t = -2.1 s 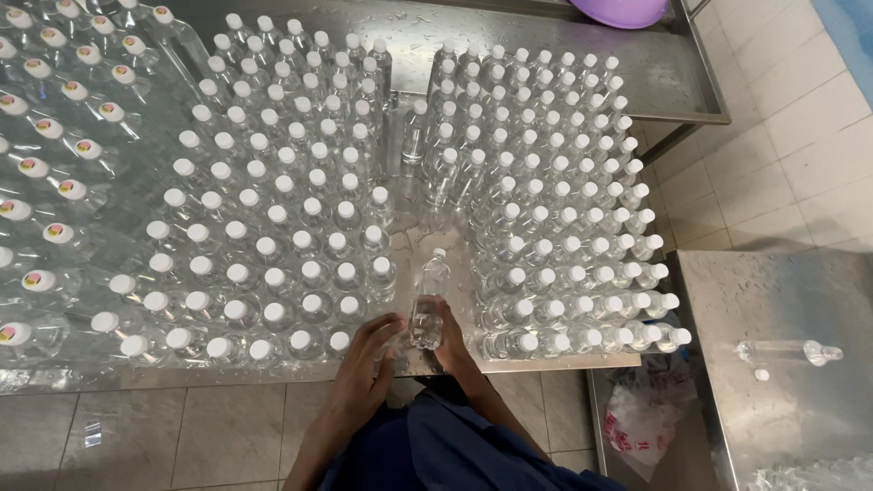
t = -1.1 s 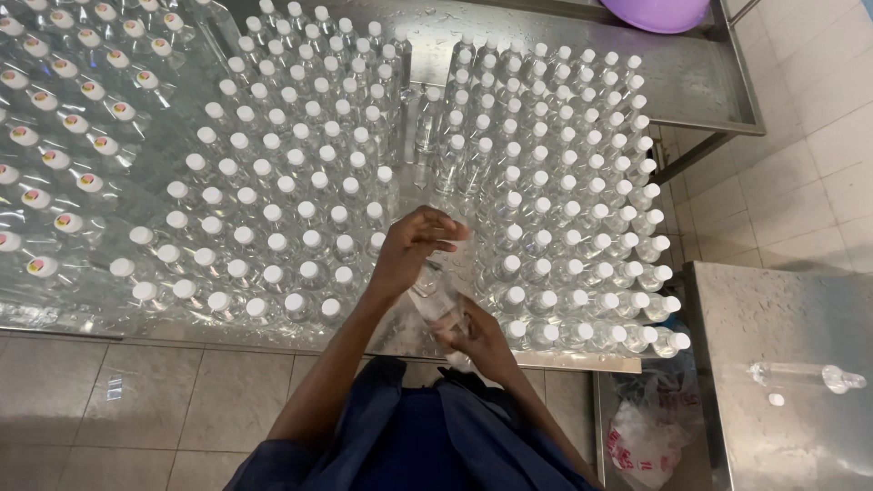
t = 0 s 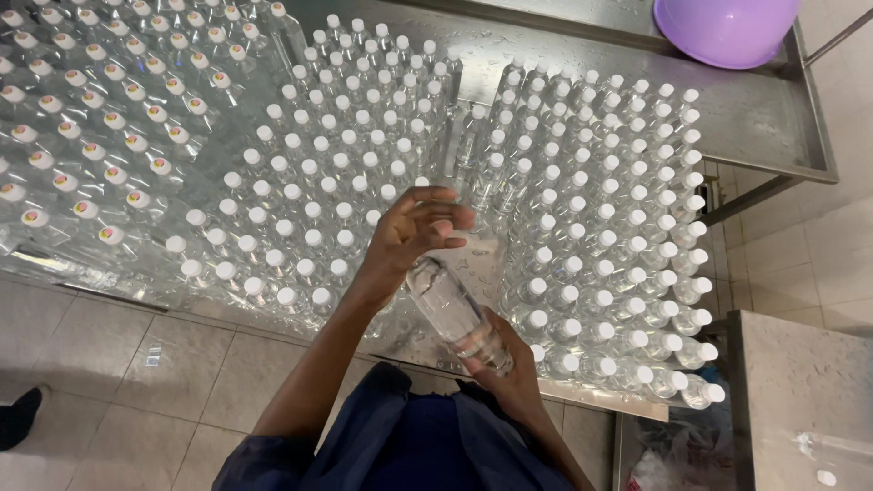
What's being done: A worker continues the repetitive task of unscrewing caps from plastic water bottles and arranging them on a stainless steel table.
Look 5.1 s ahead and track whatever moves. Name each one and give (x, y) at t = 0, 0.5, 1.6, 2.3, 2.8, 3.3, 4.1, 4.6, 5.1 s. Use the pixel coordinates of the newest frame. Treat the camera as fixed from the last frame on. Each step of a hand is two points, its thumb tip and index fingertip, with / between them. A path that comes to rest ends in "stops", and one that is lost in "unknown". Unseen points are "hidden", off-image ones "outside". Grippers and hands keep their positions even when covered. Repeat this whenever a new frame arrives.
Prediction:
clear plastic bottle with white cap: (456, 311) (464, 317) (502, 401) (404, 309) (405, 290) stops
clear plastic bottle with white cap: (522, 295) (522, 295) (522, 295) (522, 295) (522, 295) (491, 304) (457, 318) (455, 315) (463, 300)
left hand: (451, 236)/(455, 202) (429, 241)/(429, 236) (556, 416)/(605, 427) (361, 289)/(368, 270) (401, 314)/(410, 300) (431, 323)/(445, 302) (447, 302)/(442, 274) (430, 299)/(433, 266) (455, 268)/(456, 227)
right hand: (471, 367)/(482, 314) (479, 367)/(517, 339) (501, 362)/(501, 330) (385, 318)/(412, 290) (476, 317)/(487, 301) (492, 306)/(504, 295) (451, 316)/(447, 308) (444, 311)/(446, 309) (425, 342)/(462, 299)

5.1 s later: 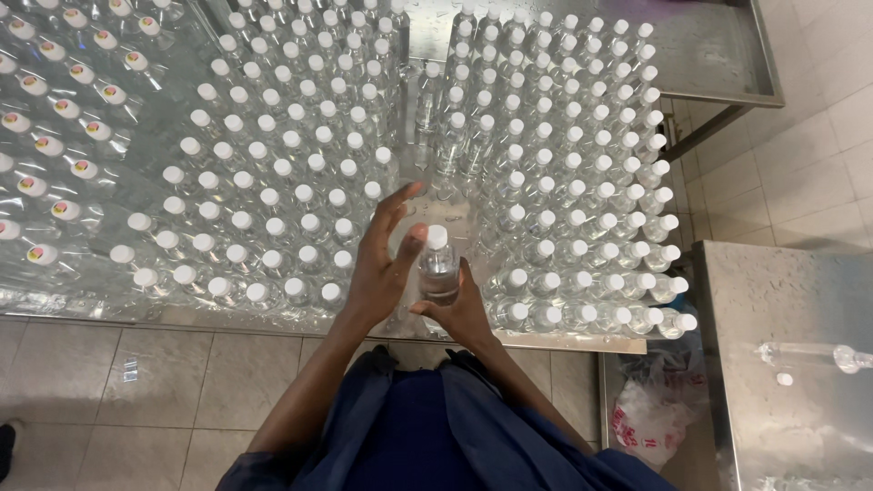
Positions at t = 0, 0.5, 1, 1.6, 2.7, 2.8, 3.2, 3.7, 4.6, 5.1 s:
clear plastic bottle with white cap: (438, 269) (451, 350) (423, 355) (392, 315) (437, 322) (427, 315) (436, 359) (382, 302) (371, 295) (371, 295)
clear plastic bottle with white cap: (503, 315) (503, 315) (503, 315) (503, 315) (503, 315) (503, 315) (503, 315) (503, 315) (502, 303) (473, 315)
left hand: (424, 238)/(420, 195) (435, 274)/(440, 265) (409, 277)/(412, 275) (374, 272)/(384, 269) (442, 261)/(463, 261) (433, 257)/(453, 258) (444, 300)/(458, 309) (350, 296)/(370, 273) (398, 321)/(420, 319) (476, 364)/(472, 296)
right hand: (406, 317)/(438, 268) (479, 338)/(413, 362) (411, 365)/(380, 345) (381, 360)/(403, 305) (416, 336)/(429, 287) (407, 339)/(424, 303) (460, 367)/(420, 363) (362, 315)/(393, 282) (520, 302)/(531, 296) (478, 316)/(485, 307)

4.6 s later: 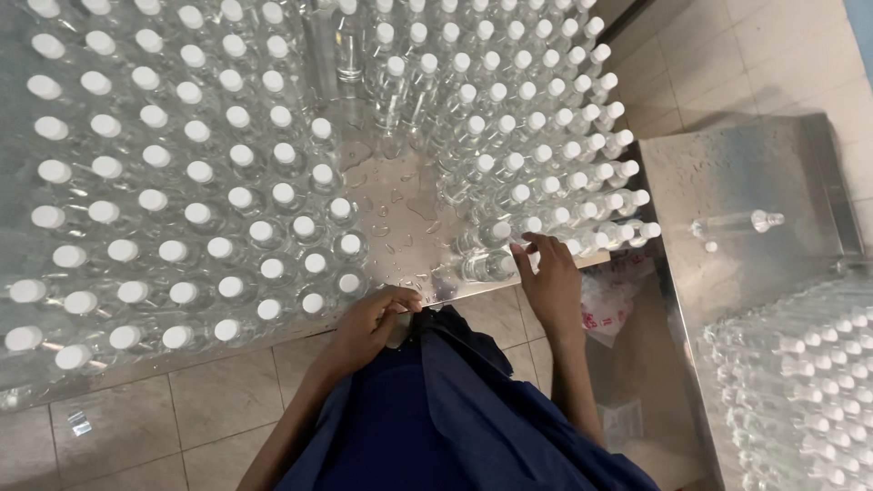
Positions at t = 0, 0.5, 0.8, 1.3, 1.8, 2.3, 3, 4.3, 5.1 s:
clear plastic bottle with white cap: (492, 263) (468, 284) (435, 256) (436, 240) (491, 261) (465, 287) (470, 281) (385, 166) (320, 144)
left hand: (398, 316)/(421, 306) (483, 330)/(457, 262) (463, 280)/(438, 260) (464, 255)/(438, 246) (509, 294)/(455, 242) (489, 323)/(454, 267) (490, 320)/(473, 283) (435, 219)/(392, 206) (413, 276)/(382, 259)
right hand: (511, 258)/(518, 249) (474, 284)/(477, 272) (511, 213)/(508, 185) (552, 212)/(542, 202) (531, 247)/(508, 215) (499, 294)/(482, 250) (493, 248)/(505, 243) (360, 129)/(369, 116) (302, 139)/(313, 127)

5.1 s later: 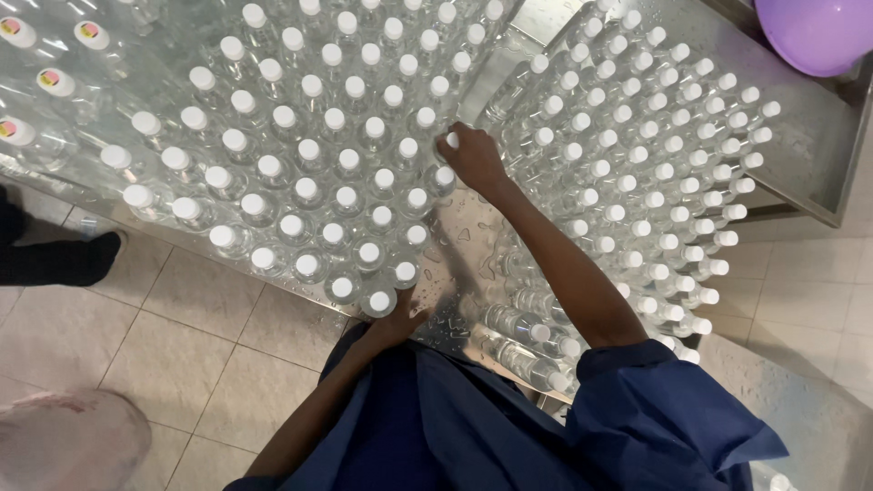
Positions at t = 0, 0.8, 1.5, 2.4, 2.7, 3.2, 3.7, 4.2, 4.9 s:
clear plastic bottle with white cap: (522, 161) (502, 218) (486, 255) (504, 268) (487, 260) (488, 269) (499, 317) (506, 364) (514, 304)
left hand: (437, 312)/(421, 278) (478, 297)/(465, 256) (493, 290)/(484, 275) (525, 336)/(503, 258) (501, 299)/(488, 277) (496, 323)/(490, 289) (500, 375)/(501, 304) (495, 419)/(508, 365) (497, 355)/(498, 304)
right hand: (432, 143)/(446, 138) (519, 204)/(528, 184) (601, 255)/(589, 241) (595, 297)/(588, 256) (593, 295)/(583, 262) (586, 297)/(580, 269) (543, 325)/(556, 304) (556, 366)/(568, 358) (554, 282)/(571, 308)

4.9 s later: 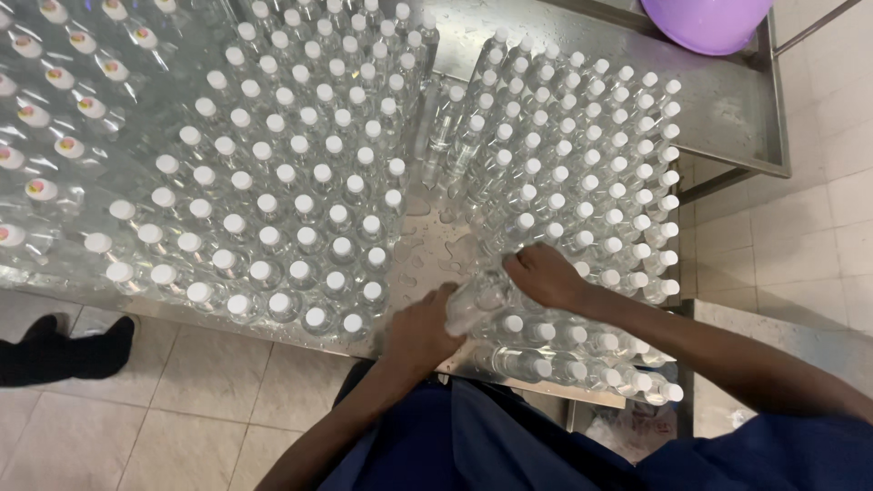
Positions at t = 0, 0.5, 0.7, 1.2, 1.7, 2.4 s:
clear plastic bottle with white cap: (479, 297) (463, 230) (429, 181) (403, 142) stops
clear plastic bottle with white cap: (443, 125) (443, 125) (443, 125) (443, 125) (437, 145) (445, 250)
left hand: (468, 346)/(461, 299) (480, 273)/(431, 227) (464, 312)/(438, 270) (436, 303)/(421, 272) (446, 299)/(439, 273) (465, 267)/(458, 263)
right hand: (507, 268)/(532, 290) (461, 194)/(472, 201) (421, 153)/(432, 152) (385, 124)/(401, 120) (429, 127)/(436, 109) (511, 193)/(498, 192)

